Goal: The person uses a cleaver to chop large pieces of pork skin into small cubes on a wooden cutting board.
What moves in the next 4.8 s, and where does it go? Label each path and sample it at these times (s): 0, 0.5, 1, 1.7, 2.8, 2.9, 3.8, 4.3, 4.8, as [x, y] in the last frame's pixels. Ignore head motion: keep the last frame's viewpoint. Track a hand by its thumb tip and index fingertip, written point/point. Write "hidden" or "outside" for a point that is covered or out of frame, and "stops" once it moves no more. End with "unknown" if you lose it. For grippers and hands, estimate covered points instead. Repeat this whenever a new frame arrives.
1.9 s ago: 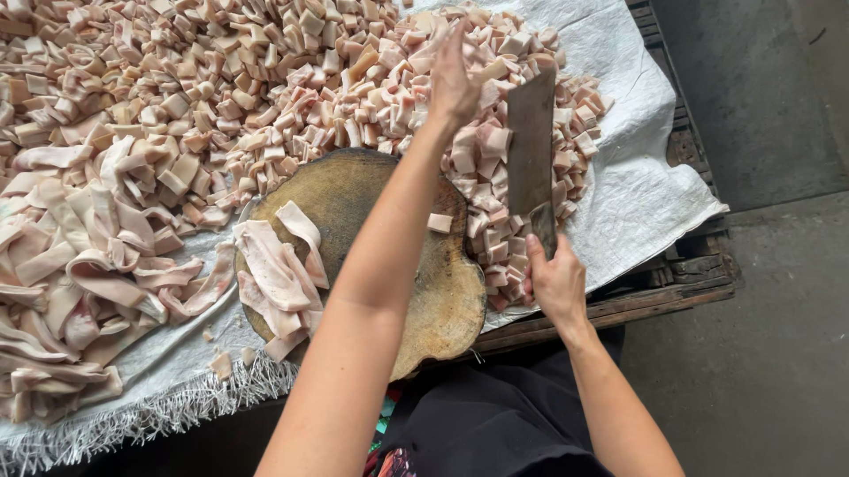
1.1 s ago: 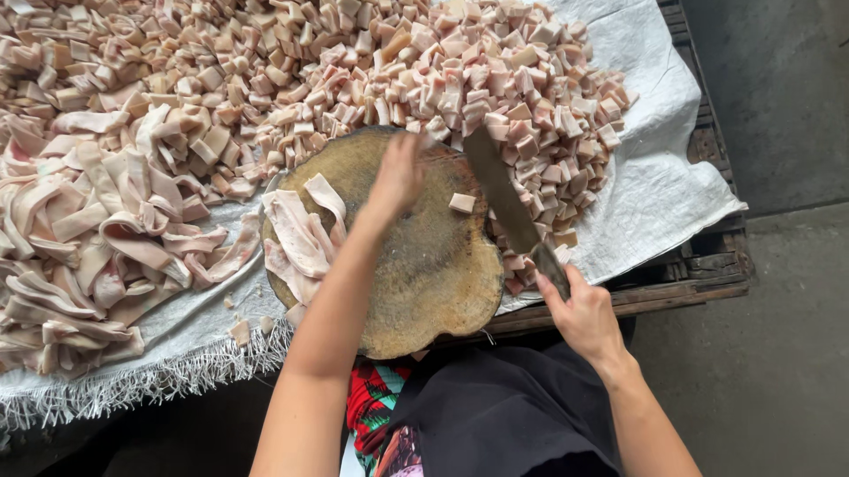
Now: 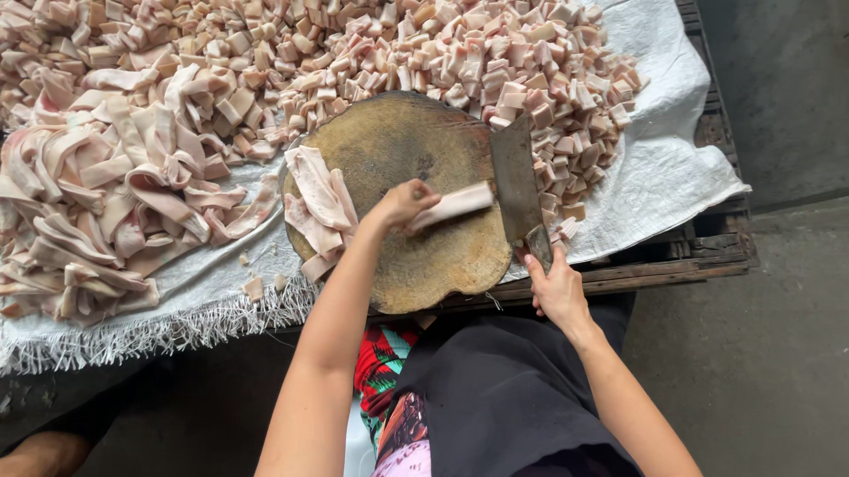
metal cleaver: [517, 183] [502, 119] [486, 123] [478, 116] [455, 144] [457, 123] [494, 127] [476, 134] [517, 118]
small pork skin cube: hidden hidden hidden hidden [418, 158] [418, 158] [418, 158] [417, 123] hidden
left hand: [441, 195]/[436, 195] [417, 222]/[416, 215] [419, 220]/[416, 214] [429, 214]/[425, 210] [431, 211]/[429, 206] [430, 211]/[427, 203] [488, 201]/[447, 160] [417, 158]/[394, 133] [371, 116]/[373, 104]
right hand: [526, 257]/[539, 253] [517, 237]/[531, 231] [512, 226]/[523, 220] [503, 231]/[515, 233] [491, 237]/[503, 236] [494, 237]/[507, 229] [510, 218]/[514, 224] [509, 207]/[518, 203] [540, 215]/[547, 210]

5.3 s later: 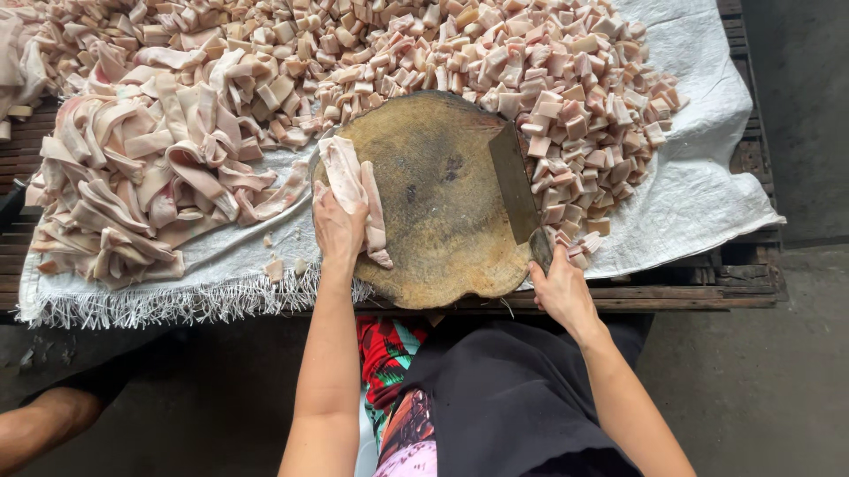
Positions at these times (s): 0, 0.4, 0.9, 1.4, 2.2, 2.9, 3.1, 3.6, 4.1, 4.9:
metal cleaver: [516, 188] [519, 189] [524, 186] [494, 173] [483, 168] [478, 174] [490, 177] [473, 180] [502, 114] [456, 186]
wide pork skin strip: [342, 176] [337, 168] [464, 199] [466, 201] [465, 197] [465, 200] [458, 204] [465, 204] [465, 203] [459, 210]
left hand: [365, 204]/[327, 188] [341, 179]/[340, 173] [439, 205]/[433, 197] [433, 207]/[428, 203] [428, 209]/[426, 204] [442, 203]/[439, 196] [438, 205]/[436, 197] [450, 201]/[448, 195] [453, 202]/[451, 198] [443, 200]/[441, 191]
right hand: [531, 263]/[547, 260] [531, 260]/[550, 252] [531, 259]/[542, 253] [511, 242]/[530, 237] [508, 240]/[526, 234] [501, 245]/[521, 240] [515, 246]/[530, 240] [497, 246]/[520, 234] [516, 233]/[528, 232] [484, 255]/[504, 251]

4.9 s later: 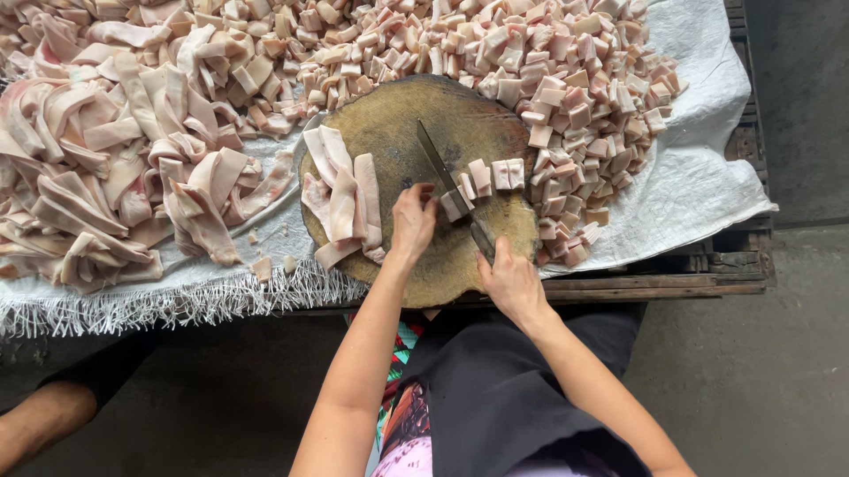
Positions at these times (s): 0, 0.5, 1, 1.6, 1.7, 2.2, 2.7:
metal cleaver: [447, 180] [472, 152] [493, 207] [507, 187] stops
long curved pork skin strip: [367, 197] [367, 197] [371, 202] [389, 214] [404, 232] [410, 220] [469, 221]
bunch of chopped pork skin cubes: [490, 176] [490, 176] [510, 174] hidden hidden hidden hidden
left hand: [433, 195]/[431, 185] [372, 179]/[373, 165] [379, 177]/[352, 179] [398, 195]/[369, 190] [403, 196]/[390, 207] [401, 219]/[387, 196] [458, 172]/[469, 167]
right hand: [477, 252]/[498, 248] [509, 251]/[519, 245] [521, 275]/[537, 267] [524, 257]/[542, 253] stops

